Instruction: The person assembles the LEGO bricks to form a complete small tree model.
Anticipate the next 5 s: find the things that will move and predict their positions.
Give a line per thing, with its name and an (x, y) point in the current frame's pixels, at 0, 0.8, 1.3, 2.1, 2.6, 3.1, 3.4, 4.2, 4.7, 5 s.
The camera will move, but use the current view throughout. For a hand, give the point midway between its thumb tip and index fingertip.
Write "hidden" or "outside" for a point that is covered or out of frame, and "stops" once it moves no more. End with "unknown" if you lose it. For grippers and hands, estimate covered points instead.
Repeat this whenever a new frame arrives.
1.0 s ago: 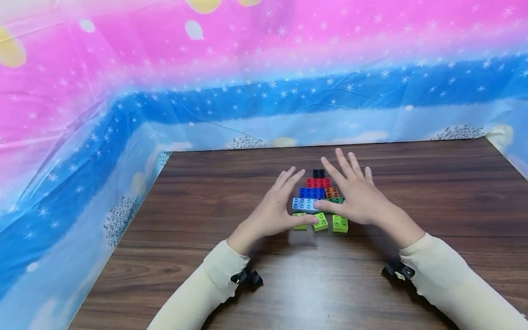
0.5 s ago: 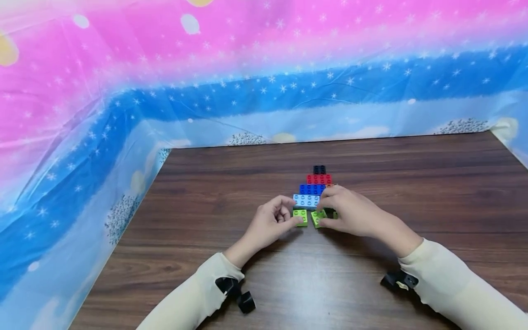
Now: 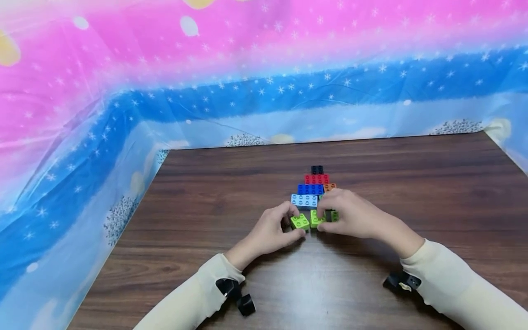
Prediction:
left hand: (296, 223) (304, 217) stops
right hand: (310, 222) (313, 220) (308, 221) (305, 217) (306, 217) (305, 219) (305, 218) (308, 217) (329, 226) (320, 214)

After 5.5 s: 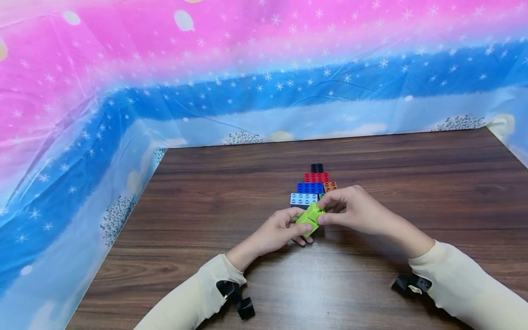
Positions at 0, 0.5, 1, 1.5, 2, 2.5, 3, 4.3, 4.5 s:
lime green square brick: (304, 226) (302, 227) (302, 227) (295, 225) (297, 227) (291, 220) (288, 220) (292, 226) (292, 227)
lime green square brick: (309, 220) (308, 220) (308, 220) (303, 219) (305, 222) (299, 215) stops
lime green square brick: (315, 212) (314, 213) (314, 213) (312, 215) (313, 218) (307, 211) (307, 215) (306, 217) (303, 211)
light blue long brick: (304, 199) (304, 199) (304, 199) (302, 200) (301, 205) (303, 186) (301, 195) (300, 201) (293, 195)
left hand: (306, 221) (304, 221) (305, 221) (305, 220) (307, 224) (304, 215) (302, 215) (304, 218) (303, 210)
right hand: (309, 214) (309, 216) (308, 218) (303, 199) (305, 212) (305, 196) (305, 202) (311, 204) (323, 197)

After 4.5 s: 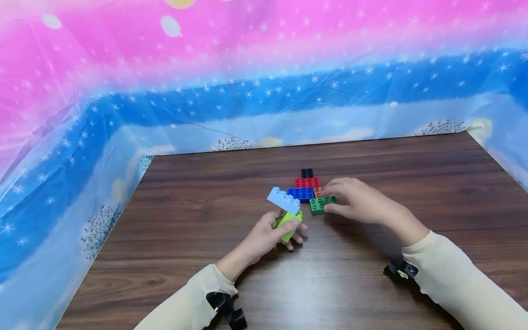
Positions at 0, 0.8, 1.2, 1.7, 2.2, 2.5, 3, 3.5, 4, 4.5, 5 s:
lime green square brick: (283, 233) (283, 236) (282, 236) (283, 238) (283, 241) (281, 245) (280, 245) (280, 246) (280, 248) (280, 243) (279, 243)
lime green square brick: (288, 223) (286, 223) (285, 224) (285, 224) (284, 229) (286, 237) (285, 238) (285, 239) (285, 240) (282, 232) (281, 233)
lime green square brick: (294, 216) (291, 216) (289, 217) (288, 218) (287, 222) (292, 230) (290, 230) (290, 231) (289, 233) (283, 222) (281, 222)
light blue long brick: (284, 201) (284, 201) (283, 201) (282, 202) (281, 206) (280, 208) (280, 208) (280, 209) (280, 210) (277, 206) (274, 207)
dark green long brick: (323, 204) (323, 232) (313, 220) (309, 219) (309, 224) (309, 226) (308, 227) (310, 232) (309, 233) (307, 224) (307, 223)
dark blue long brick: (301, 193) (301, 193) (301, 193) (301, 193) (301, 193) (299, 195) (303, 198) (294, 206) (294, 206) (290, 202) (289, 201)
orange square brick: (318, 192) (318, 192) (318, 192) (318, 192) (318, 192) hidden hidden hidden hidden (321, 196) (311, 205)
right hand: (313, 202) (315, 234) (302, 214) (297, 215) (299, 219) (297, 200) (297, 204) (291, 205) (291, 211) (310, 191) (310, 207)

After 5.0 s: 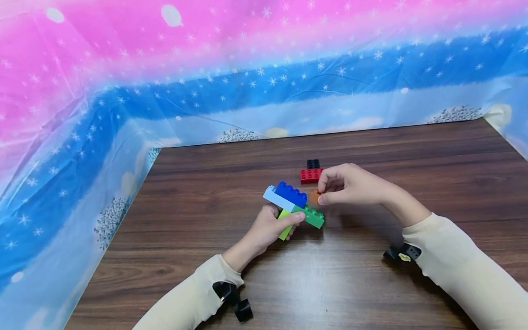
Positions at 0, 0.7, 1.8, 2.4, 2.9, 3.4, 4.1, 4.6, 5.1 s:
lime green square brick: (285, 214) (282, 213) (289, 220) (289, 225) (287, 223) (286, 222) (287, 215) (287, 218) (290, 222)
orange square brick: (315, 197) (309, 207) (310, 206) (312, 215) (309, 214) (309, 215) (307, 201) (308, 203) (313, 211)
red long brick: (311, 175) (311, 175) (311, 175) (302, 194) (299, 192) (298, 193) (295, 184) (297, 185) (304, 191)
black square brick: (313, 164) (313, 164) (313, 164) (313, 164) (313, 164) (313, 164) (312, 168) (319, 181) (314, 184)
left hand: (296, 212) (294, 207) (293, 202) (294, 202) (293, 202) (292, 200) (292, 198) (291, 200) (295, 202)
right hand: (315, 200) (307, 209) (306, 178) (299, 198) (298, 196) (298, 195) (301, 163) (308, 183) (309, 179)

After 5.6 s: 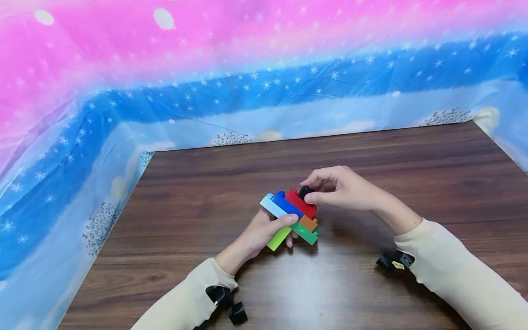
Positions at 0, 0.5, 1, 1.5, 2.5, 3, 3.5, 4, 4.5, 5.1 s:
lime green square brick: (274, 245) (272, 244) (273, 232) (306, 218) (315, 224) stops
lime green square brick: (280, 237) (278, 237) (275, 223) (307, 212) (315, 216) (313, 212) stops
lime green square brick: (285, 231) (284, 230) (278, 214) (307, 205) (314, 207) stops
light blue long brick: (274, 207) (271, 206) (261, 198) (289, 197) (297, 199) stops
dark green long brick: (304, 233) (303, 232) (295, 206) (324, 195) (329, 195) (326, 192) (325, 196) stops
dark blue long brick: (287, 205) (285, 204) (275, 191) (298, 189) (305, 189) (304, 185) (304, 189) stops
orange square brick: (309, 223) (307, 221) (300, 197) (326, 186) (329, 186) (325, 183) (325, 187) stops
red long brick: (301, 204) (299, 203) (286, 184) (307, 179) (312, 179) (310, 176) (309, 182) stops
black square brick: (305, 192) (302, 192) (287, 172) (307, 167) (311, 169) (309, 167) (308, 174) stops
left hand: (292, 209) (290, 208) (277, 195) (273, 194) (276, 201) (276, 201) (278, 201) (274, 197) (276, 198) (259, 194)
right hand: (297, 196) (295, 195) (292, 193) (317, 187) (324, 188) (324, 186) (324, 190) (327, 186) (327, 189) (344, 185)

